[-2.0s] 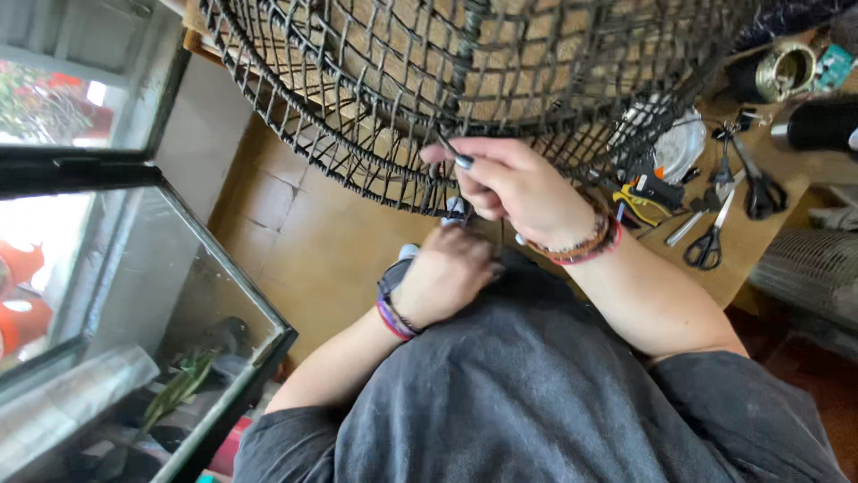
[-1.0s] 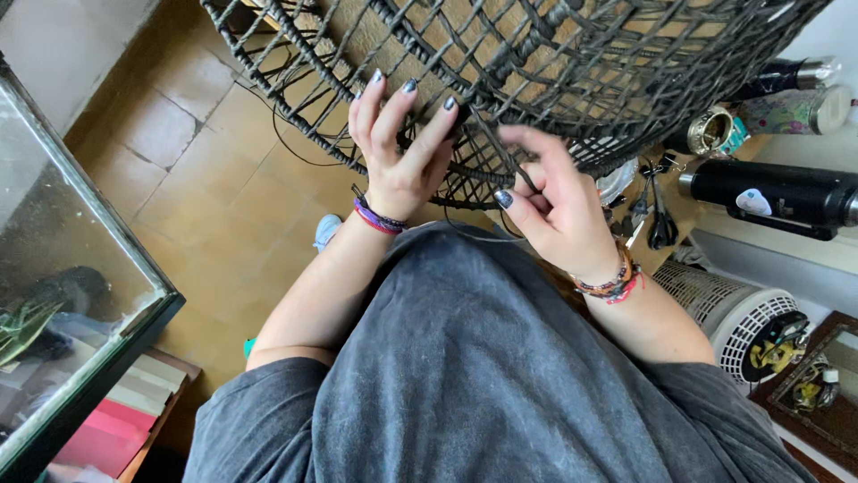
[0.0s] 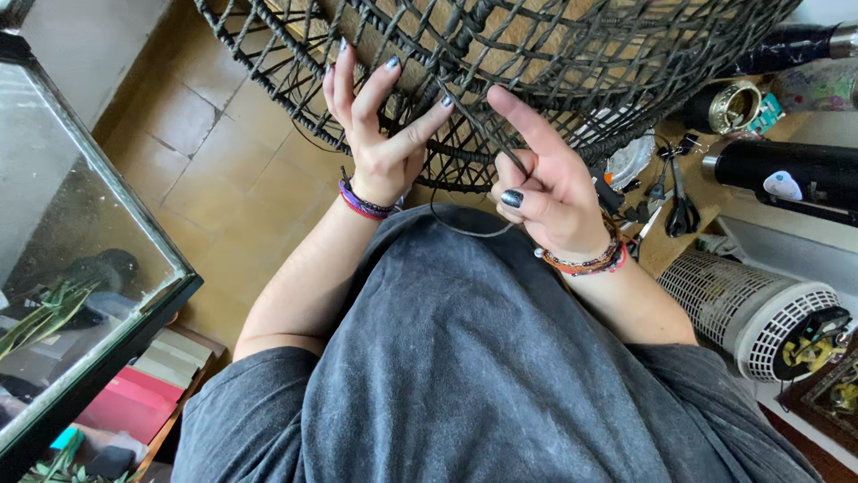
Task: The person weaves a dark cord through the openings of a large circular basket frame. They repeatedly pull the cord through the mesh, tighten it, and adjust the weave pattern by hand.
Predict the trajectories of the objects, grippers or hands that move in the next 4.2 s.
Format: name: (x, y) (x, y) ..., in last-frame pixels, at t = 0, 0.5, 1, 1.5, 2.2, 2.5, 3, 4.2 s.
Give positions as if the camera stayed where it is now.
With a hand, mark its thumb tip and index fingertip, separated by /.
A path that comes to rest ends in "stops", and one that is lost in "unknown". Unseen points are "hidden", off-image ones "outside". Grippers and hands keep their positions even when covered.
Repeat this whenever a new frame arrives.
large dark woven basket: (489, 70) (481, 72) (471, 80) (467, 91) (506, 88) (501, 79) (511, 57) (499, 73)
dark weaving cord: (491, 137) (457, 146) (473, 150) (465, 150) (533, 101) (530, 95) (549, 109) (510, 165)
left hand: (425, 113)/(452, 104) (424, 121)/(442, 105) (416, 135)/(435, 108) (403, 120)/(427, 109) (508, 90)/(509, 80) (488, 84)/(508, 80) (528, 113)/(531, 32) (492, 59)/(469, 37)
right hand: (505, 193)/(495, 94) (449, 200)/(477, 110) (523, 135)/(516, 118) (517, 116)/(519, 128) (550, 110)/(559, 106) (548, 105)/(555, 109) (534, 113)/(590, 55) (509, 135)/(555, 29)

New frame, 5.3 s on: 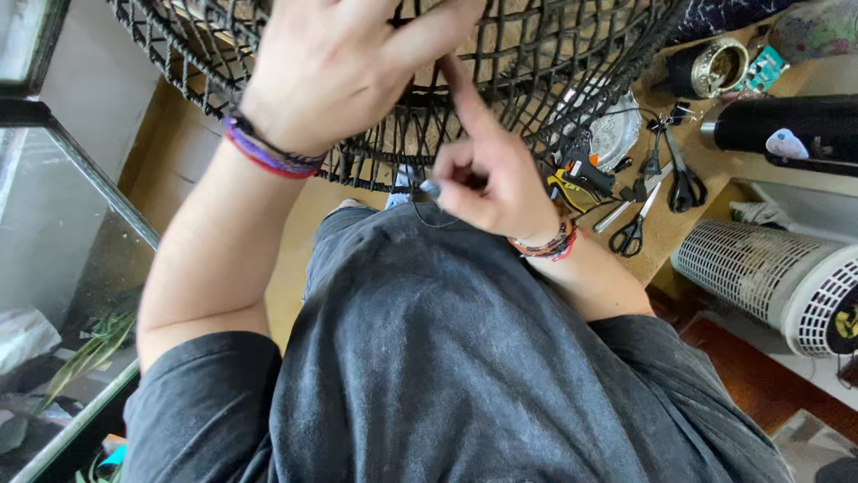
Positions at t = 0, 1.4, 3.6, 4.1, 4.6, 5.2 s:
large dark woven basket: (416, 74) hidden hidden hidden (447, 84) (454, 72)
dark weaving cord: (418, 164) (422, 166) (436, 181) (432, 177) (468, 158) (473, 127)
right hand: (428, 183)/(450, 62) (447, 184)/(443, 71) (460, 207)/(468, 110) (465, 191)/(495, 124) (504, 118)/(498, 107) (494, 116)/(500, 118)

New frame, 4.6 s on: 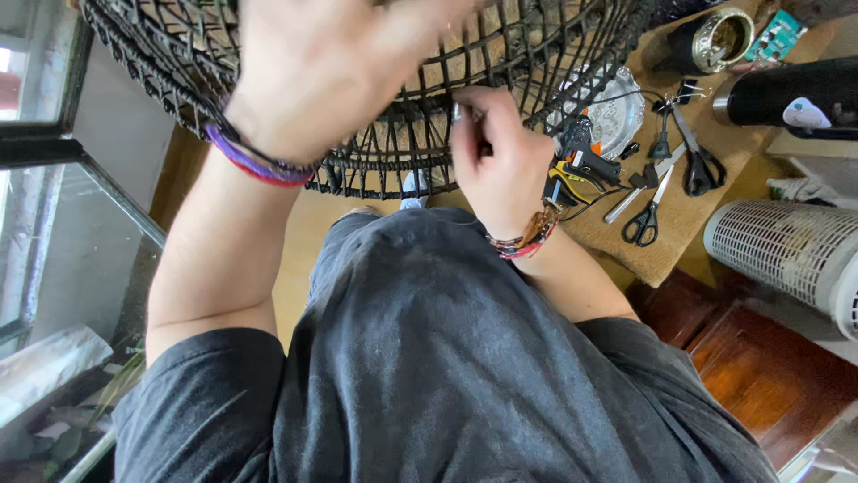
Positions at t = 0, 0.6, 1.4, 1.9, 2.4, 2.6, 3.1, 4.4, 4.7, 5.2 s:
large dark woven basket: (402, 83) (410, 71) (416, 84) (417, 83) (362, 66) (362, 66) (362, 66) outside outside outside
dark weaving cord: (436, 154) (440, 123) (467, 115) (479, 152) (447, 183) (411, 181) (371, 201) (123, 51) (109, 80) (331, 231)
left hand: outside (403, 10)/outside (451, 16)/(463, 3) (422, 23)/(440, 17) (247, 185)/(259, 151) (296, 196)/(314, 180) (306, 120)/(339, 112) (93, 20)/(162, 60) (94, 69)/(150, 86) (196, 223)/(127, 161)
right hand: (469, 111)/(459, 101) (460, 110)/(466, 112) (466, 108)/(475, 108) (506, 125)/(547, 82) (468, 169)/(457, 166) (441, 184)/(430, 182) (406, 197)/(407, 176) outside (98, 108)/(109, 88) (342, 252)/(334, 240)

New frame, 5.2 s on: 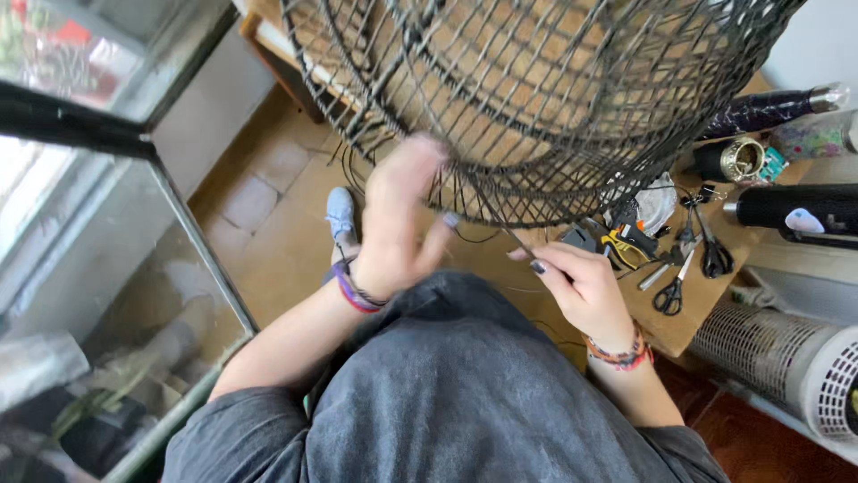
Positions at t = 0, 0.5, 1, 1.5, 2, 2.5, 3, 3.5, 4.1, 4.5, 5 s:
dark weaving cord: (520, 244) (533, 288) (464, 273) (434, 239) (420, 216) (399, 215) (402, 225) (413, 208) (427, 154) (449, 184) (452, 188)
left hand: (451, 215)/(441, 157) (500, 318)/(539, 284) (435, 272)/(431, 287) (365, 213)/(380, 212) (349, 200)/(370, 193) (386, 215)/(435, 180) (388, 233)/(420, 218) (369, 191)/(386, 190) (312, 83)/(325, 81) (359, 163)/(372, 150) (347, 126)/(350, 123)
right hand: (530, 262)/(518, 252) (539, 295)/(530, 292) (490, 265)/(487, 262) (502, 263)/(496, 253) (473, 242)/(471, 237) (429, 231)/(434, 233) (416, 229)/(420, 230) (446, 222)/(443, 223) (521, 244)/(520, 245) stops

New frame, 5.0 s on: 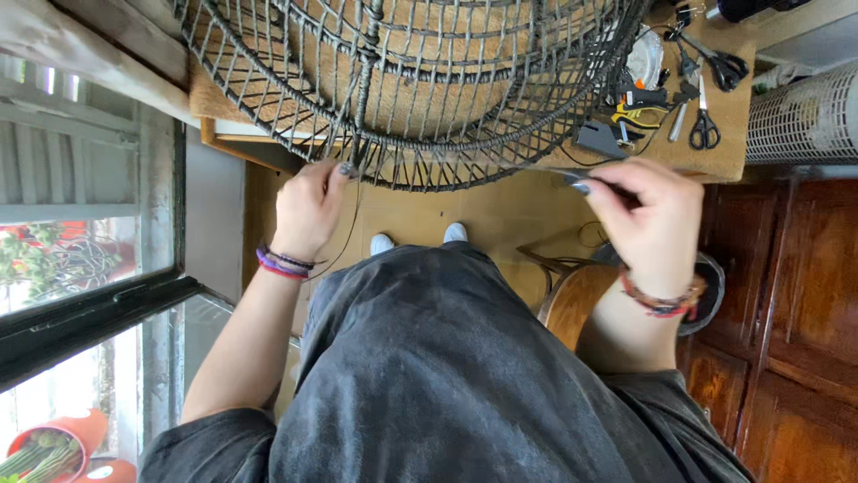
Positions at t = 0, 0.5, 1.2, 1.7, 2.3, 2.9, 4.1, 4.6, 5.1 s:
dark weaving cord: (483, 166) (458, 199) (446, 194) (440, 209) (430, 193) (440, 203) (438, 203) (426, 179) (394, 134)
left hand: (360, 169)/(359, 164) (395, 219)/(412, 205) (371, 206)/(371, 207) (432, 223)/(450, 180) (365, 211)/(368, 204) (432, 207)/(455, 179) (421, 203)/(435, 201) (375, 190)/(394, 181) (352, 134)/(348, 131)
right hand: (570, 180)/(570, 181) (517, 194)/(514, 189) (528, 197)/(523, 192) (467, 207)/(462, 198) (505, 181)/(496, 173) (457, 194)/(450, 188) (459, 192)/(456, 189) (476, 171)/(472, 167) (439, 137)/(429, 129)

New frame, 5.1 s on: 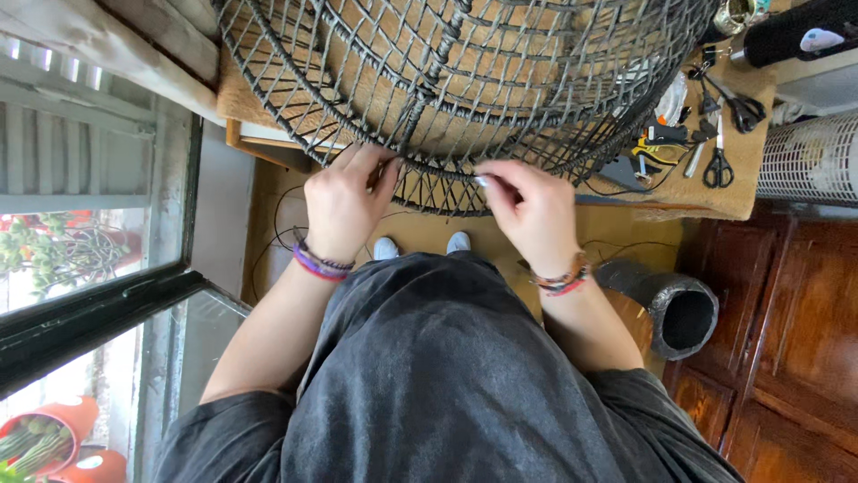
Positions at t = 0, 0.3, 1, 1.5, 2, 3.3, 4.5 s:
dark weaving cord: (440, 169) (421, 148) (468, 174) (458, 152) (498, 173) (503, 174) (521, 200)
left hand: (396, 164)/(392, 161) (391, 162)/(387, 163) (457, 174)/(447, 174) (442, 147)/(429, 152) (485, 171)/(469, 180) (488, 177)/(488, 176) (491, 181)/(496, 177)
right hand: (485, 176)/(477, 169) (451, 165)/(450, 140) (492, 192)/(481, 178) (481, 163)/(482, 163) (523, 187)/(511, 164) (526, 180)/(511, 156) (546, 187)/(536, 185)

